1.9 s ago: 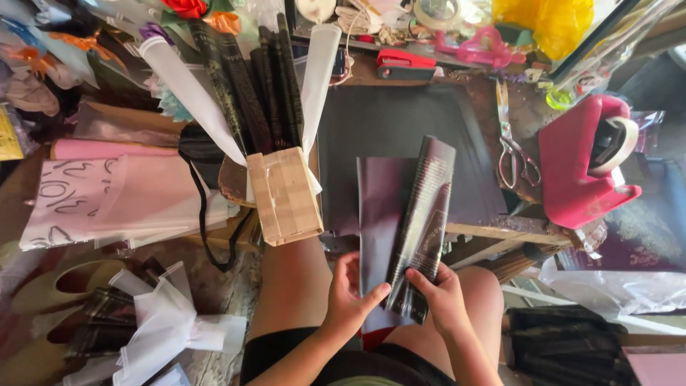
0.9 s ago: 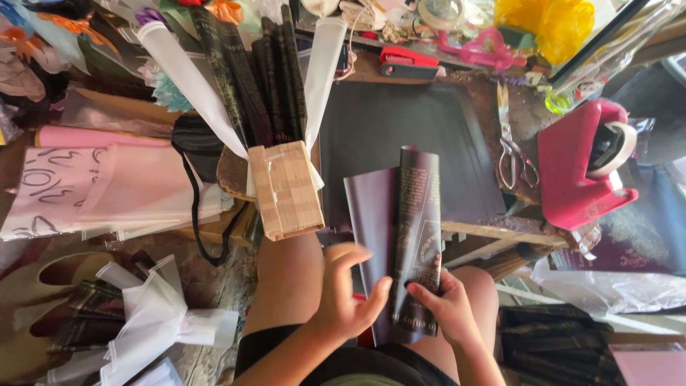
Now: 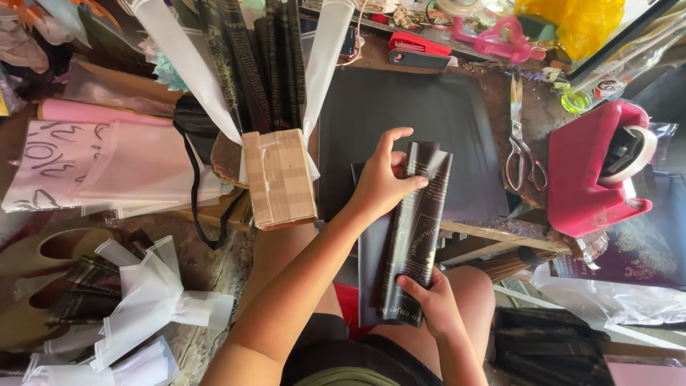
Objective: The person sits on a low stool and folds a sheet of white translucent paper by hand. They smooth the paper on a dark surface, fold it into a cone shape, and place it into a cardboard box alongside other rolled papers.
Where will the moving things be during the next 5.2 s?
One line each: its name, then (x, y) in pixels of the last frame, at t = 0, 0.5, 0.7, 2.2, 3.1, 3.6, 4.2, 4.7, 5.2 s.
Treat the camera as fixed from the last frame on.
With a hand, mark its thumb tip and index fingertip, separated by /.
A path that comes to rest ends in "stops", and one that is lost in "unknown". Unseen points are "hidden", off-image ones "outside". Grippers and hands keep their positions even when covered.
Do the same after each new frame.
dark printed wrapping paper sheet: (407, 236) (405, 234) (417, 237) (404, 220) (402, 212) (400, 217) (384, 212) (404, 205) (469, 151)
cardboard box with rolled papers: (277, 161) (277, 161) (277, 161) (302, 275) (316, 285) (328, 288) (326, 285) (326, 287) (282, 241)
left hand: (423, 183)/(411, 135) (423, 181)/(410, 134) (413, 210)/(398, 180) (292, 304)/(291, 262) (318, 295)/(313, 266) (328, 293)/(327, 281) (330, 292)/(308, 255) (333, 296)/(309, 257) (290, 241)/(271, 223)
right hand: (401, 278)/(403, 266) (401, 274)/(403, 265) (403, 274)/(405, 266) (374, 262)/(377, 255) (366, 263)/(368, 261) (361, 269)/(365, 268) (362, 286)/(354, 278) (370, 285)/(370, 279) (454, 219)/(464, 217)

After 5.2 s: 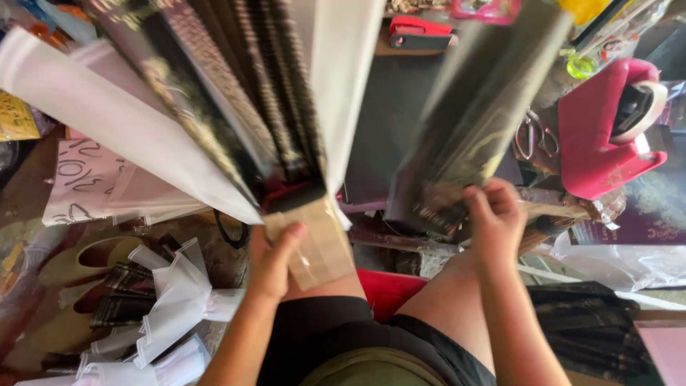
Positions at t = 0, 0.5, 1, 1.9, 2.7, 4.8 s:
dark printed wrapping paper sheet: (477, 123) (442, 121) (421, 144) (422, 133) stops
cardboard box with rolled papers: (305, 220) (306, 163) (305, 156) (311, 153) stops
white translucent paper sheet: (150, 198) (150, 198) (150, 198) (150, 198) (150, 198) (53, 101)
left hand: (313, 217)/(293, 205) (306, 148)/(266, 139) (299, 139)/(274, 144) (275, 249)/(269, 239) (268, 335)/(264, 335) (212, 208)/(214, 203)
right hand: (467, 189)/(477, 186) (439, 155)/(468, 132) (476, 161)/(491, 146) (400, 237)/(398, 233) (295, 310)/(279, 298) unknown

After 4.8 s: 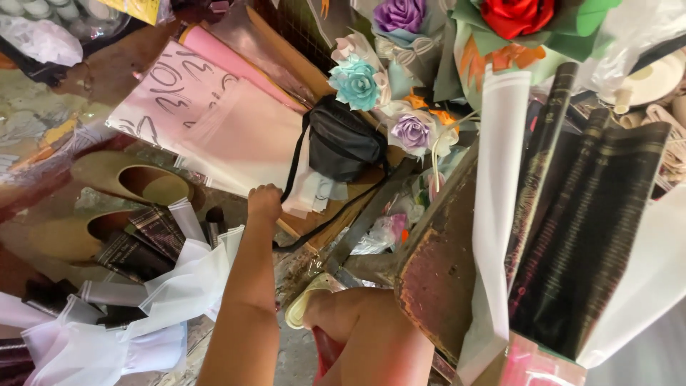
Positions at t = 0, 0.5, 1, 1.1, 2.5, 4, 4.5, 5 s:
white translucent paper sheet: (263, 150) (257, 145) (244, 172) (237, 178) outside outside (598, 385) outside
left hand: (276, 202)/(280, 196) (268, 187)/(271, 185) (198, 169)/(202, 167) (181, 167)/(188, 167) outside unknown

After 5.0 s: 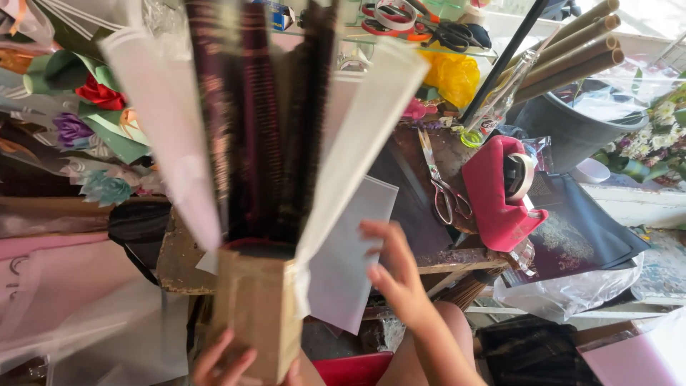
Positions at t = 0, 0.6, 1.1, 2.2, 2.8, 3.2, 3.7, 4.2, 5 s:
cardboard box with rolled papers: hidden (450, 153) (434, 143) stops
white translucent paper sheet: (348, 247) (302, 229) (300, 238) (357, 318) (355, 341) (365, 345) (335, 331) (344, 327) (337, 334)
right hand: (369, 263)/(363, 225) (448, 184)/(456, 162) (437, 164)/(455, 144) (381, 348)/(357, 323) (389, 353)/(379, 322) (395, 375)/(376, 347) (385, 331)/(362, 325) (362, 339)/(355, 328) (371, 320)/(366, 313)

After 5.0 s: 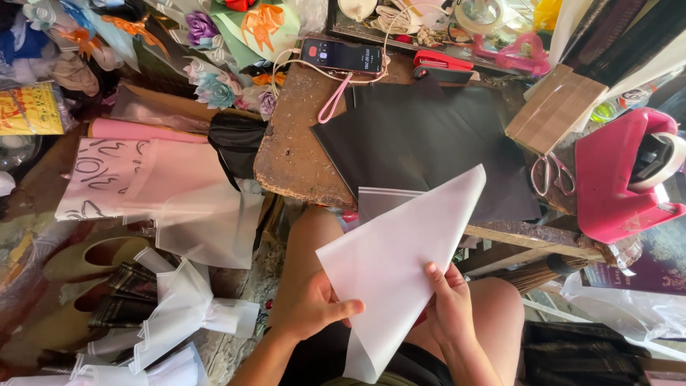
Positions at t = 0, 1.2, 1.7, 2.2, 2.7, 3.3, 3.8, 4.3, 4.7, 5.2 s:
white translucent paper sheet: (397, 263) (397, 260) (402, 259) (387, 285) (389, 290) (382, 245) (390, 245) (396, 266) stops
left hand: (360, 302)/(364, 276) (360, 280)/(359, 272) (308, 254)/(315, 240) (376, 302)/(387, 241) (356, 218)/(363, 211) (297, 231)/(310, 212) (323, 282)/(325, 234) outside/(421, 318) (296, 251)/(357, 248) (290, 254)/(345, 234)
right hand: (430, 263)/(425, 257) (428, 266)/(421, 255) (450, 274)/(441, 288) (425, 286)/(423, 301) (419, 279)/(416, 296) (457, 283)/(431, 254) (453, 266)/(453, 254) (463, 268)/(476, 256) (465, 267)/(481, 248) (467, 269)/(485, 253)

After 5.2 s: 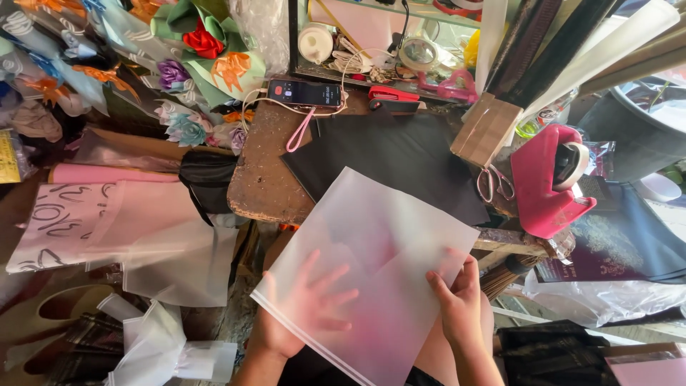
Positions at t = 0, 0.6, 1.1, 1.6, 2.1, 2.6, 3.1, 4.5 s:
white translucent paper sheet: (364, 273) (371, 279) (365, 274) (364, 275) (349, 277) (359, 263) (354, 272) (372, 267)
left hand: (267, 273)/(318, 251) (293, 284)/(343, 262) (282, 287)/(334, 258) (275, 286)/(329, 258) (272, 282)/(324, 254) (250, 277)/(306, 245) (252, 282)/(302, 250) (313, 276)/(318, 258)
right hand: (431, 273)/(445, 257) (431, 277)/(438, 267) (433, 280)/(438, 280) (434, 279)/(438, 281) (419, 292)/(416, 288) (429, 274)/(443, 259) (445, 278)/(431, 268) (445, 278)/(459, 258)

